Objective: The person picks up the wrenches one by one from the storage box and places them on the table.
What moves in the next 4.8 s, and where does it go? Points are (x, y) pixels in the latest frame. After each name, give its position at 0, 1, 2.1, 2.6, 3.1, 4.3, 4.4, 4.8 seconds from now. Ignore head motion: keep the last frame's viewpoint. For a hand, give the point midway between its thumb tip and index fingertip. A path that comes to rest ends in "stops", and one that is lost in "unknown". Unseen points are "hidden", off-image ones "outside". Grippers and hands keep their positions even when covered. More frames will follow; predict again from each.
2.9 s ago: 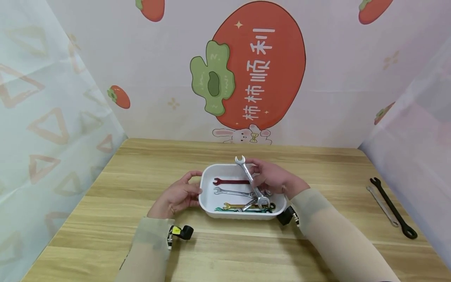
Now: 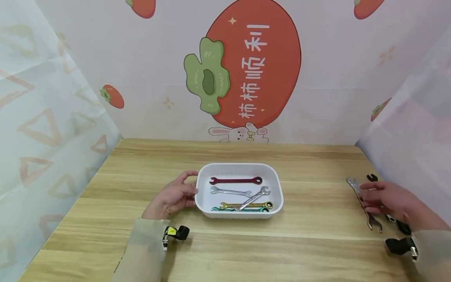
medium silver open-end wrench: (254, 198) (254, 198) (254, 198) (234, 193) (240, 191) stops
green ratchet wrench: (240, 209) (240, 209) (240, 209) (235, 199) stops
gold ratchet wrench: (246, 205) (246, 205) (246, 205) (232, 194) (239, 198) stops
right hand: (362, 194) (356, 185) (240, 198) (233, 187) (240, 177) (242, 192) stops

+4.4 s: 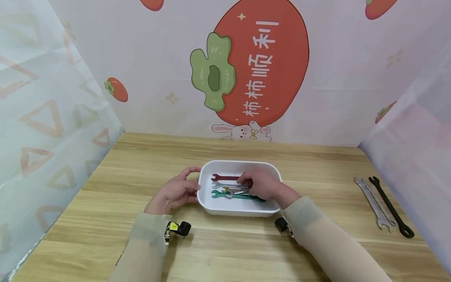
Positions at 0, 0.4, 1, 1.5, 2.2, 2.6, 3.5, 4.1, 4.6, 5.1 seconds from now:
medium silver open-end wrench: (241, 190) (241, 190) (244, 184) (246, 182) (258, 175) (284, 179) (354, 204) (355, 206) (355, 205) (362, 203)
right hand: (244, 190) (244, 189) (242, 185) (243, 178) (254, 171) (281, 173) (354, 197) (356, 201) (355, 200) (363, 198)

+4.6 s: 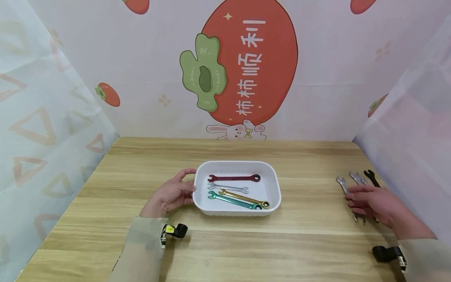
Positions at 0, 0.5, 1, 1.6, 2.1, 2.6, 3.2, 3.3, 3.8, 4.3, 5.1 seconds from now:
green ratchet wrench: (235, 201) (235, 201) (235, 201) (235, 201) (235, 201) (235, 201) (233, 200) (233, 199) (234, 197) (234, 197) (241, 180)
right hand: (350, 195) (358, 192) (336, 173) (236, 190) (236, 195) (234, 194) (230, 201) (230, 201) (232, 197) (234, 195) (239, 169)

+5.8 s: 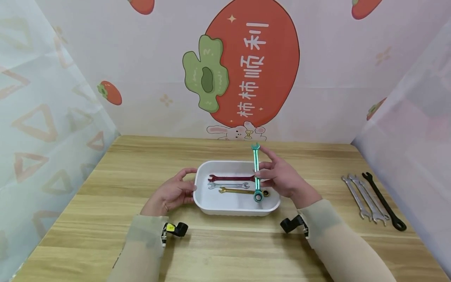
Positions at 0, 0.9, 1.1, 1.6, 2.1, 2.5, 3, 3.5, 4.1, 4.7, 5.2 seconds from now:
green ratchet wrench: (256, 172) (338, 195) (346, 198) stops
right hand: (258, 159) (337, 181) (343, 185) (345, 189) (346, 189) (344, 186) (339, 162) (261, 154) (236, 176) (236, 189) (237, 192)

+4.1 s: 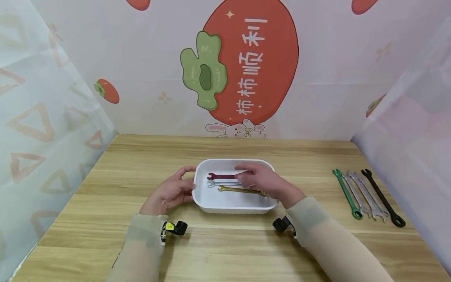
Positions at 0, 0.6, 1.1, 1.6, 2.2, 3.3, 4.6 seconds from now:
gold ratchet wrench: (242, 190) (241, 194) (240, 194) (241, 192) (245, 185) (271, 165) (339, 180)
right hand: (236, 174) (235, 187) (236, 191) (239, 187) (238, 178) (268, 150) (336, 164)

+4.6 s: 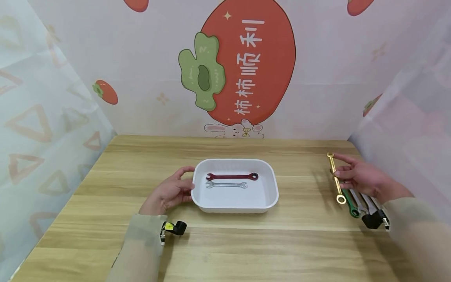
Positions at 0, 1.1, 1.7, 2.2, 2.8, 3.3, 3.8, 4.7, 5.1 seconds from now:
gold ratchet wrench: (336, 179) (335, 193) stops
right hand: (334, 163) (333, 179) (338, 177) (349, 168) (302, 143) (237, 151) (237, 157) (229, 181) (231, 188)

